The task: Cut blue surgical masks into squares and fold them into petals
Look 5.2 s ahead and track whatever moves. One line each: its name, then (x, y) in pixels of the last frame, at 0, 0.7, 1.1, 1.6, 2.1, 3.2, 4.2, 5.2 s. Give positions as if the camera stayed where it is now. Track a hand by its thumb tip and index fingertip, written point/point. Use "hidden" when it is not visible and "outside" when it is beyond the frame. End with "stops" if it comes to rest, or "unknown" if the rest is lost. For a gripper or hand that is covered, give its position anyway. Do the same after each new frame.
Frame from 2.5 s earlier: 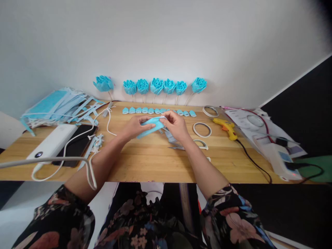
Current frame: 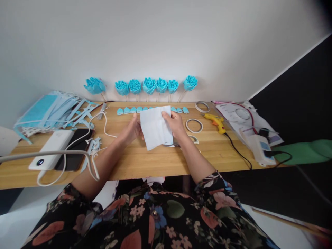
blue surgical mask sheet: (156, 127) (153, 126) (150, 121) (148, 118) (148, 124) (130, 106) (137, 99) (150, 122)
white-handled scissors: (190, 141) (190, 141) (190, 141) (190, 141) (190, 141) (188, 151) (157, 138) (163, 107)
left hand: (137, 112)/(153, 123) (147, 120)/(148, 121) (142, 117)/(145, 116) (139, 114)/(142, 119) (151, 123)/(152, 118) (128, 104)/(127, 101) (133, 94)/(129, 90) (153, 123)/(151, 119)
right hand: (162, 113)/(162, 117) (160, 114)/(159, 119) (157, 114)/(160, 123) (161, 113)/(166, 122) (156, 116)/(161, 125) (193, 151)/(183, 142) (154, 134)/(149, 129) (157, 109)/(159, 107)

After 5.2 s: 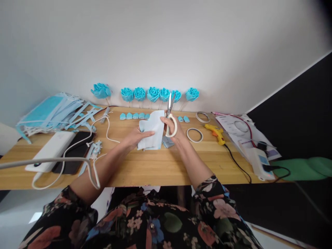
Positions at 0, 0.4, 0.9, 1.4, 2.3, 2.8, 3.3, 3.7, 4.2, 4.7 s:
blue surgical mask sheet: (153, 129) (141, 119) (142, 116) (139, 115) (125, 107) (119, 104) (129, 106) stops
white-handled scissors: (170, 118) (163, 126) (162, 125) (160, 126) (158, 127) (151, 133) (153, 131) stops
left hand: (156, 131)/(153, 126) (146, 119)/(144, 116) (150, 127)/(148, 119) (145, 124)/(144, 117) (140, 117)/(136, 117) (135, 114)/(130, 114) (143, 119)/(138, 119) stops
right hand: (161, 116)/(162, 114) (152, 128)/(155, 118) (152, 127)/(156, 117) (151, 129)/(153, 121) (150, 127)/(151, 124) (144, 137)/(145, 135) (146, 133)/(145, 132) stops

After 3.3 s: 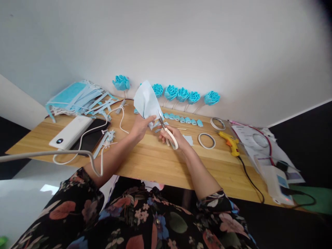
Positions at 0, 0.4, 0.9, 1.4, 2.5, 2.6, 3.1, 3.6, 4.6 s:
blue surgical mask sheet: (147, 101) (149, 102) (149, 103) (148, 103) (148, 103) (148, 103) (149, 106) stops
right hand: (159, 130)/(157, 129) (160, 129)/(158, 128) (161, 129)/(158, 129) (160, 128)/(158, 128) (159, 130)/(158, 127) (160, 129)/(158, 127) (159, 130)/(159, 130) (160, 129)/(161, 133) (160, 130)/(162, 133)

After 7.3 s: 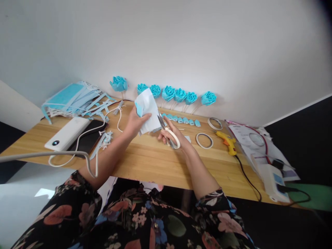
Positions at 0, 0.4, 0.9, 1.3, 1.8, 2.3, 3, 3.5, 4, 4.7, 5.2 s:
blue surgical mask sheet: (147, 111) (152, 115) (151, 116) (151, 116) (151, 116) (151, 116) (149, 120) (150, 122) stops
left hand: (152, 113)/(144, 105) (157, 118)/(150, 107) (155, 116)/(149, 108) (155, 116)/(148, 107) (154, 116)/(147, 107) (155, 116)/(147, 107) (153, 114)/(146, 103) (157, 117)/(150, 105) (158, 118)/(152, 108) (158, 118)/(152, 109) (155, 114)/(150, 106)
right hand: (160, 130)/(163, 116) (160, 130)/(161, 116) (161, 129)/(160, 117) (161, 128)/(162, 118) (160, 128)/(161, 118) (160, 129)/(162, 118) (158, 131)/(157, 121) (160, 130)/(161, 117) stops

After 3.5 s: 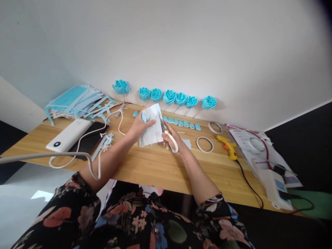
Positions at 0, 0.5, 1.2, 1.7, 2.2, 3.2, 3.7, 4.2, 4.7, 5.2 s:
blue surgical mask sheet: (151, 125) (153, 127) (153, 128) (152, 127) (152, 129) (152, 132) (152, 131) (151, 134) stops
left hand: (157, 121)/(151, 109) (158, 122)/(153, 111) (159, 122)/(153, 112) (155, 117)/(151, 109) (155, 119)/(150, 104) (156, 120)/(150, 104) (157, 120)/(148, 103) (154, 118)/(147, 102) (157, 120)/(150, 104) (157, 121)/(150, 103)
right hand: (160, 133)/(162, 121) (161, 132)/(161, 121) (160, 134)/(161, 121) (159, 133)/(161, 121) (157, 135)/(157, 123) stops

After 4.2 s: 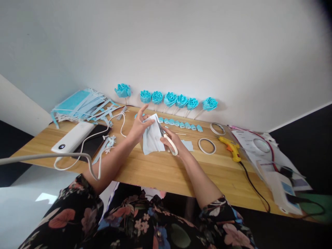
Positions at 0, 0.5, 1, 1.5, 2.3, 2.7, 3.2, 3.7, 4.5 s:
blue surgical mask sheet: (153, 136) (154, 138) (154, 138) (153, 139) (153, 140) (153, 141) (155, 145) (150, 158) (148, 151)
white-handled scissors: (166, 136) (167, 136) (166, 136) (166, 136) (166, 136) (166, 136) (179, 131) (181, 134) (192, 124)
left hand: (155, 120)/(148, 105) (158, 122)/(151, 106) (158, 123)/(151, 106) (157, 121)/(151, 106) (158, 122)/(153, 107) (158, 122)/(151, 105) (162, 127)/(159, 110) (171, 140)/(167, 141) (92, 87)/(91, 87)
right hand: (158, 138)/(157, 126) (159, 137)/(158, 126) (158, 138)/(158, 126) (158, 138)/(157, 126) (158, 138)/(158, 126) (157, 139)/(157, 126) (178, 127)/(167, 125) (182, 132)/(166, 128) (188, 121)/(184, 112)

